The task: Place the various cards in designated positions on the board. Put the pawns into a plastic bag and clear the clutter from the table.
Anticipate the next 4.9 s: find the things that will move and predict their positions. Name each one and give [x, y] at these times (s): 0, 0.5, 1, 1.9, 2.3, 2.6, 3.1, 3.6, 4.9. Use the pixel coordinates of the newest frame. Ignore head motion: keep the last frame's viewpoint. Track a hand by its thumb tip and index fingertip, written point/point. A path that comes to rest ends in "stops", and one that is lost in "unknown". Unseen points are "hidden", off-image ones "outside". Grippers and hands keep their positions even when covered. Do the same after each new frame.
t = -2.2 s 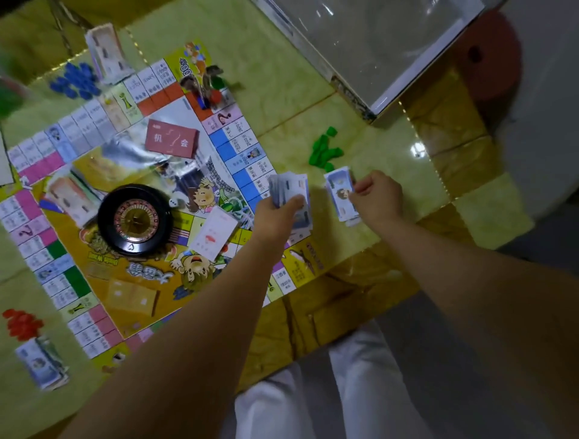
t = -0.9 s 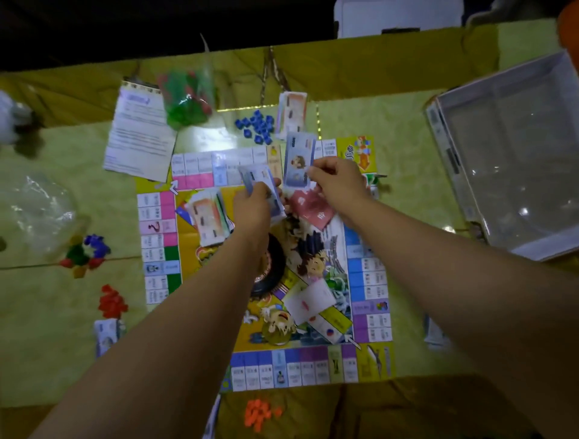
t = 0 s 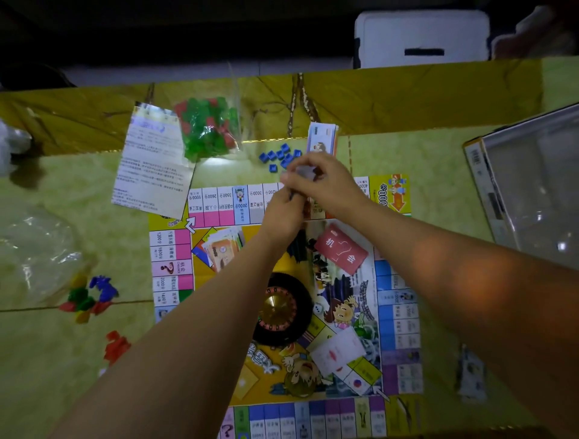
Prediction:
stack of play banknotes: [303, 180] [319, 240] [337, 314] [196, 319] [217, 267] [228, 257] [220, 257] stops
clear zip bag with red seal: [38, 252] [38, 252] [38, 252] [38, 252] [38, 252] [38, 252] [38, 252] [38, 252] outside
left hand: [299, 191]/[313, 200] [325, 250]/[326, 249] [335, 323]/[340, 348] [182, 336]/[181, 344] [184, 305]/[184, 305] [190, 291]/[180, 305] [184, 293]/[183, 304] [155, 291]/[157, 294] [33, 327]/[26, 324]
right hand: [281, 174]/[289, 174] [326, 214]/[322, 228] [337, 283]/[343, 298] [201, 330]/[213, 316] [222, 272]/[227, 267] [233, 255]/[240, 256] [211, 264]/[205, 259] [184, 258]/[177, 254] [61, 327]/[75, 264]

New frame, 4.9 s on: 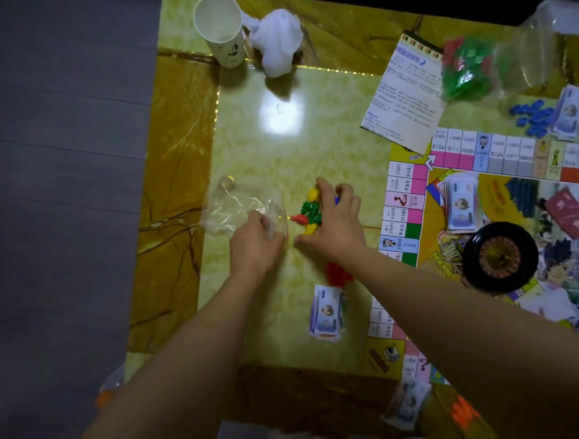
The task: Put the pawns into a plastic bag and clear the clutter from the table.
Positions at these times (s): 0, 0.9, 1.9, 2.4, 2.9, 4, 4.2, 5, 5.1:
clear zip bag with red seal: [242, 210] [244, 208] [244, 226] [228, 223] [225, 220] [249, 228] [249, 228] [242, 224] [241, 224]
bunch of yellow and blue pawns: [321, 203] [318, 194] [290, 225] [237, 213] [233, 208] [260, 216] [257, 218] [249, 214] [249, 216]
bunch of green and red pawns: [308, 214] [308, 214] [308, 214] [308, 214] [287, 192] [275, 221] [270, 222] [261, 220] [261, 223]
red pawn: [324, 228] [324, 228] [324, 228] [324, 228] [324, 228] [324, 228] [321, 238] [270, 211] [272, 215]
left hand: [278, 230]/[269, 227] [281, 222]/[271, 219] [281, 233]/[272, 232] [254, 229]/[248, 226] [254, 226]/[246, 225] [284, 233]/[274, 232] [275, 236]/[270, 233] [268, 232]/[264, 231] [269, 230]/[261, 236]
right hand: [295, 237]/[319, 179] [313, 189]/[313, 183] [278, 216]/[274, 221] [295, 214]/[302, 176] [284, 198]/[283, 183] [300, 218]/[288, 214] [325, 227]/[329, 217] [289, 213]/[294, 200] [281, 220]/[288, 215]

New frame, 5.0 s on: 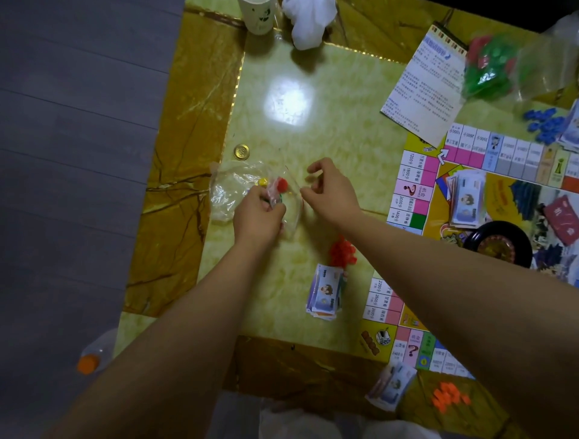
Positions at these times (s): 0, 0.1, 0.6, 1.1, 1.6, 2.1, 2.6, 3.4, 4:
clear zip bag with red seal: [254, 193] [252, 193] [294, 173] [332, 218] [312, 219] [266, 220] [274, 218] [282, 204] [294, 198]
bunch of yellow and blue pawns: [262, 184] [263, 185] [291, 205] [326, 231] [306, 235] [280, 228] [261, 223] [280, 211] [290, 202]
bunch of green and red pawns: [273, 193] [273, 195] [295, 173] [306, 206] [316, 240] [287, 238] [267, 237] hidden hidden
red pawn: [282, 186] [282, 190] [303, 158] [337, 220] [319, 227] hidden hidden hidden hidden
left hand: [279, 205]/[276, 203] [282, 202]/[273, 206] [283, 173]/[284, 154] [319, 194]/[323, 184] [281, 209]/[279, 213] [252, 246]/[252, 210] [256, 226]/[240, 210] [267, 198]/[259, 198] [291, 202]/[282, 199]
right hand: [301, 189]/[307, 177] [292, 195]/[299, 191] [322, 166]/[318, 180] [359, 187]/[348, 185] [356, 194]/[346, 187] [298, 227]/[294, 212] [282, 224]/[304, 216] [298, 199]/[302, 205] [306, 190]/[319, 160]

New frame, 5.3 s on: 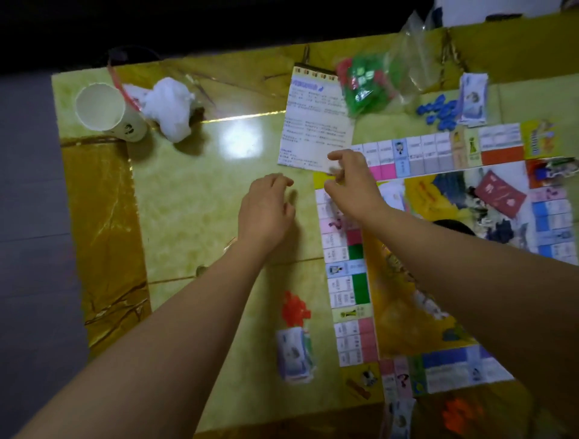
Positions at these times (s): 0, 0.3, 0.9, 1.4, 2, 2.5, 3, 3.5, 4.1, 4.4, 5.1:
white instruction sheet: [317, 120] [316, 122] [300, 146] [251, 165] [179, 215] stops
bag of green and red pieces: [366, 83] [366, 83] [351, 104] [298, 170] [256, 216] stops
left hand: [287, 202]/[287, 182] [322, 172]/[323, 146] [298, 178]/[264, 153] [226, 172]/[226, 167] [172, 256]/[160, 250] [332, 294]/[348, 300] [576, 317]/[564, 301] [575, 304]/[564, 285] outside outside outside
right hand: [329, 181]/[329, 158] [374, 117]/[404, 114] [371, 121]/[380, 109] [333, 169]/[322, 142] [255, 221]/[293, 188] [393, 280]/[381, 269] outside outside outside outside outside

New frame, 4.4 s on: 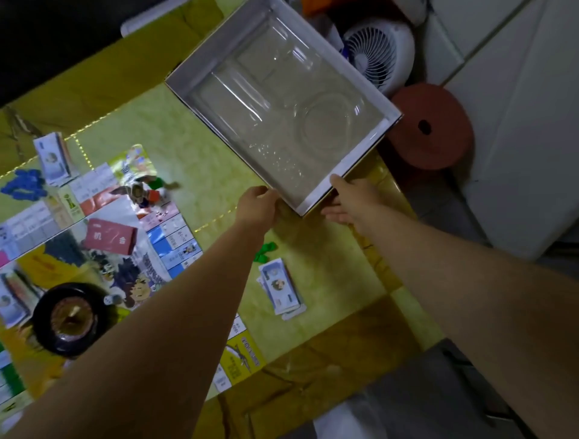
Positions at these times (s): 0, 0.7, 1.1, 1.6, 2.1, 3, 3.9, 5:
game box with clear plastic insert: [283, 102] [277, 117] [143, 206] outside outside outside outside outside
left hand: [275, 195]/[278, 197] [260, 209]/[251, 207] [112, 349]/[117, 328] outside outside outside outside outside
right hand: [329, 174]/[337, 185] [324, 206]/[324, 211] [211, 299]/[214, 303] outside/[66, 420] outside outside outside outside

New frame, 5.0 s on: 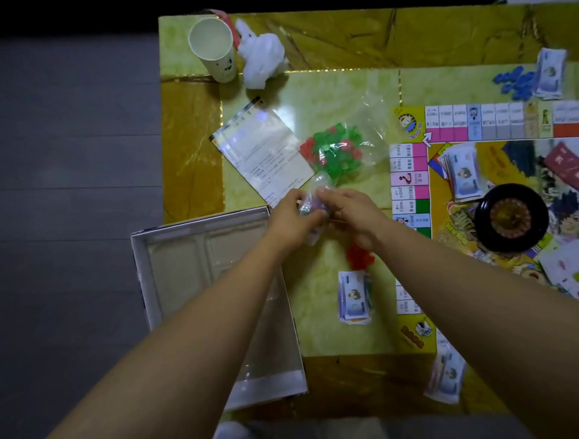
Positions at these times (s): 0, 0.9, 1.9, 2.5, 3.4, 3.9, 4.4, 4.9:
clear zip bag with red seal: [315, 208] [245, 311] [246, 340] [244, 347] stops
bag of green and red pieces: [336, 150] [336, 150] [336, 150] [333, 154] [304, 164] [238, 244] [190, 279] [178, 272]
left hand: [324, 211]/[310, 204] [179, 278]/[184, 260] [197, 276]/[197, 269] [274, 192]/[270, 180] [310, 168]/[308, 163] [237, 225]/[244, 231] [180, 276]/[185, 260] [163, 276]/[188, 254]
right hand: [315, 187]/[313, 199] [239, 293]/[247, 297] [242, 314]/[253, 306] [345, 157]/[366, 172] [320, 188]/[318, 168] [220, 264]/[258, 221] [164, 286]/[197, 272] [169, 279]/[200, 274]

